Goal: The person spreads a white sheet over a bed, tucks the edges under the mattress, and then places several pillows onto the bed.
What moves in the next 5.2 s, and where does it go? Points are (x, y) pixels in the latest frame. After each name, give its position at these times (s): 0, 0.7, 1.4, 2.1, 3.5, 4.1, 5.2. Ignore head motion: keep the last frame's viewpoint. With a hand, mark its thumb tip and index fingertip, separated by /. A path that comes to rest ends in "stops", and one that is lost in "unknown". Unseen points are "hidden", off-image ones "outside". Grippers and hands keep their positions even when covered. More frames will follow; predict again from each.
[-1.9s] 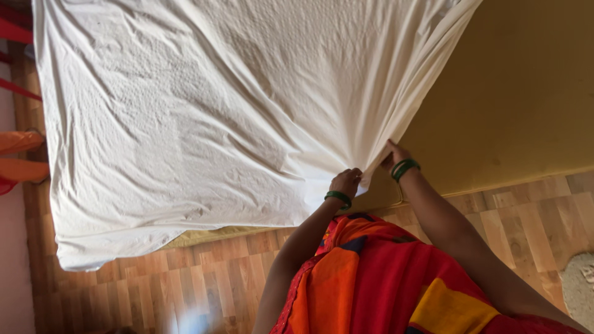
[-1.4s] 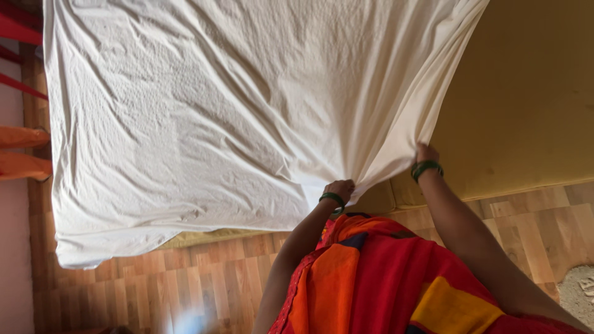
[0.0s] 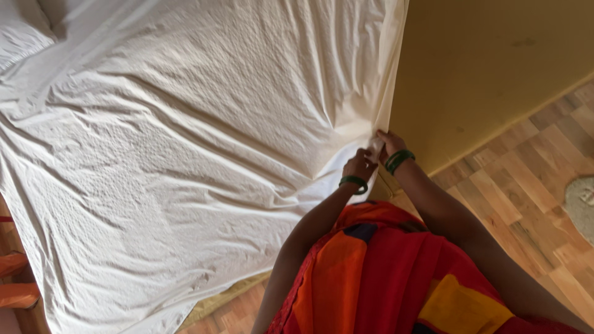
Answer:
white bed sheet: (200, 139) (224, 136) (252, 129) (259, 132) (263, 139) (266, 136) (329, 104)
left hand: (375, 164)/(368, 154) (368, 168)/(367, 168) (413, 138)/(398, 122) (442, 131)/(435, 132) (423, 166)/(414, 154) (458, 137)/(449, 126) (501, 112)/(493, 112)
right hand: (379, 131)/(377, 132) (404, 70)/(397, 76) (451, 79)/(445, 81) (466, 50)/(459, 51) (514, 72)/(509, 81) (492, 73)/(490, 79) (546, 29)/(544, 35)

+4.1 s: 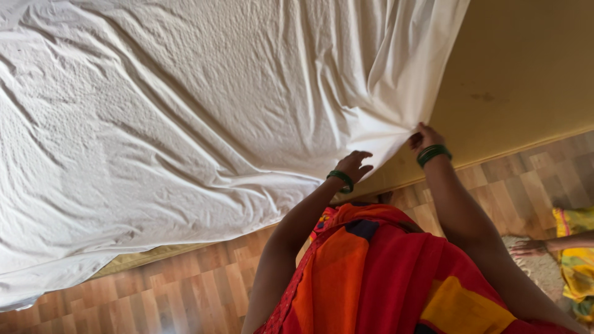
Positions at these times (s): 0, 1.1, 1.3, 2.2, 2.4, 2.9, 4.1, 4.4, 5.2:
white bed sheet: (200, 116) (265, 103) (273, 104) (269, 70) (268, 68) (289, 69) (333, 79) (333, 69) (339, 73)
left hand: (372, 168)/(370, 156) (420, 157)/(416, 154) (434, 150)/(429, 145) (454, 104)/(444, 95) (443, 109)/(443, 106) (473, 108)/(466, 107) (487, 100)/(479, 103) (493, 105)/(472, 102) (511, 101)/(501, 106)
right hand: (420, 118)/(418, 124) (483, 92)/(481, 98) (495, 110)/(493, 115) (451, 99)/(449, 102) (464, 92)/(461, 86) (491, 63)/(481, 60) (527, 72)/(529, 71) (533, 81)/(538, 82) (544, 76)/(524, 62)

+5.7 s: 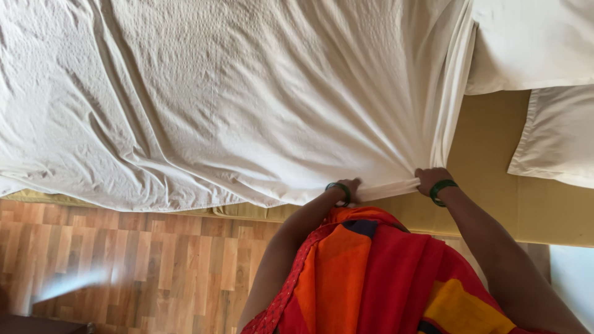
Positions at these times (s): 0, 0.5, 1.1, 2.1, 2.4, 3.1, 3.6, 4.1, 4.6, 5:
white bed sheet: (223, 97) (224, 100) (220, 95) (222, 105) (222, 107) (220, 91) (225, 91) (278, 103) (302, 109) (304, 103)
left hand: (359, 203)/(356, 184) (341, 181)/(342, 179) (347, 205)/(340, 195) (340, 206)/(337, 199) (341, 209)/(339, 200) (321, 202)/(320, 196) (352, 203)/(351, 189) (399, 193)/(393, 178) (390, 188)/(382, 186) (395, 189)/(386, 187)
right hand: (420, 184)/(419, 175) (387, 197)/(383, 162) (392, 190)/(393, 186) (389, 195)/(387, 191) (394, 200)/(391, 195) (400, 198)/(395, 191) (398, 185)/(395, 177) (415, 185)/(410, 176) (476, 213)/(477, 207) (480, 214)/(480, 209)

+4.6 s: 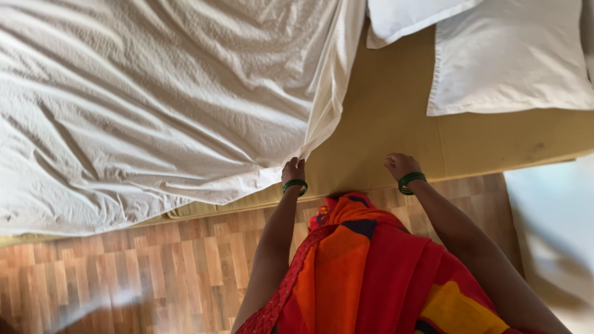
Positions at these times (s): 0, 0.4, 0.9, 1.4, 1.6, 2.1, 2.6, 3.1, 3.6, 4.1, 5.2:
white bed sheet: (162, 107) (163, 100) (169, 100) (216, 109) (218, 110) (204, 86) (201, 52) stops
white pillow with flanged border: (410, 15) (410, 15) (410, 15) (410, 15) (410, 15) (410, 15) (410, 15) (410, 15) (410, 15) (410, 15) outside
left hand: (304, 159)/(298, 158) (308, 158)/(303, 158) (303, 149)/(299, 153) (306, 154)/(299, 158) (294, 156)/(287, 159) (288, 147)/(280, 148) (308, 69)/(297, 56) (299, 57)/(302, 48) (300, 53)/(306, 45) (301, 62)/(301, 54) outside
right hand: (384, 163)/(386, 157) (386, 163)/(389, 159) (399, 114)/(401, 109) (465, 87)/(460, 88) (477, 88)/(468, 90) (477, 56)/(479, 51) outside outside outside outside outside

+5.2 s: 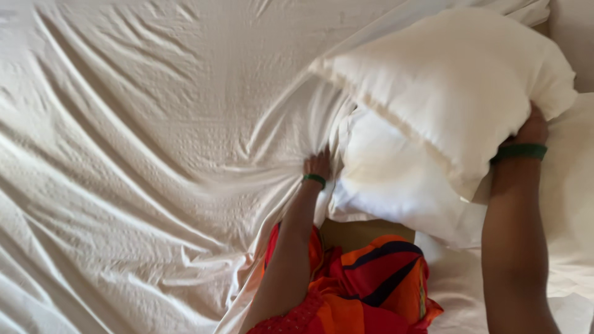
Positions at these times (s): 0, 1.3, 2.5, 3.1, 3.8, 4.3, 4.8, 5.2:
white pillow with flanged border: (450, 88) (453, 110) outside stops
plump cream-white pillow: hidden hidden (425, 87) (425, 87) (434, 92) (437, 45) (318, 61) (326, 125)
left hand: (331, 170)/(327, 146) (344, 124)/(337, 106) (343, 129)/(341, 117) (339, 129)/(344, 114) (315, 185)/(309, 171) (308, 137)/(285, 112) (243, 140)/(258, 130) (271, 184)/(280, 185)
right hand: (526, 99)/(514, 93) (516, 89)/(501, 86) (450, 32)/(471, 20) (448, 67)/(471, 68) (452, 103)/(485, 86) (541, 75)/outside unknown

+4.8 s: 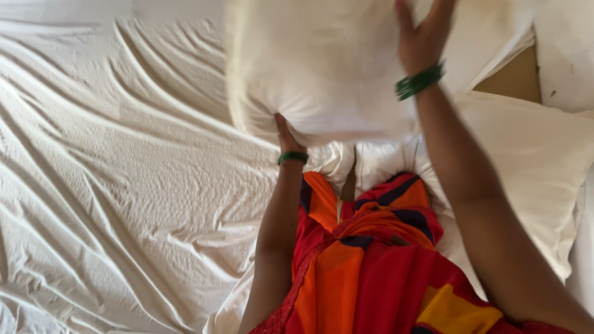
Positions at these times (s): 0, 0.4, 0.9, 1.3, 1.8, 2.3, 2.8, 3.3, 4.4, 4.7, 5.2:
plump cream-white pillow: (339, 70) (341, 122) (339, 118) (342, 107) outside (295, 14) stops
long flat white pillow: (506, 162) (506, 162) (506, 162) (506, 162) (506, 162) (506, 162) (470, 172) (478, 171) (437, 79) (405, 90) (391, 103)
left hand: (279, 120)/(289, 117) (295, 162)/(301, 167) (283, 162)/(287, 164) (277, 142)/(276, 140) (246, 44)/(246, 41) (307, 115)/(297, 116) (337, 162)/(330, 159) (343, 162)/(330, 152) (312, 116)/(300, 109) (296, 145)/(292, 143) (293, 146)/(290, 146)

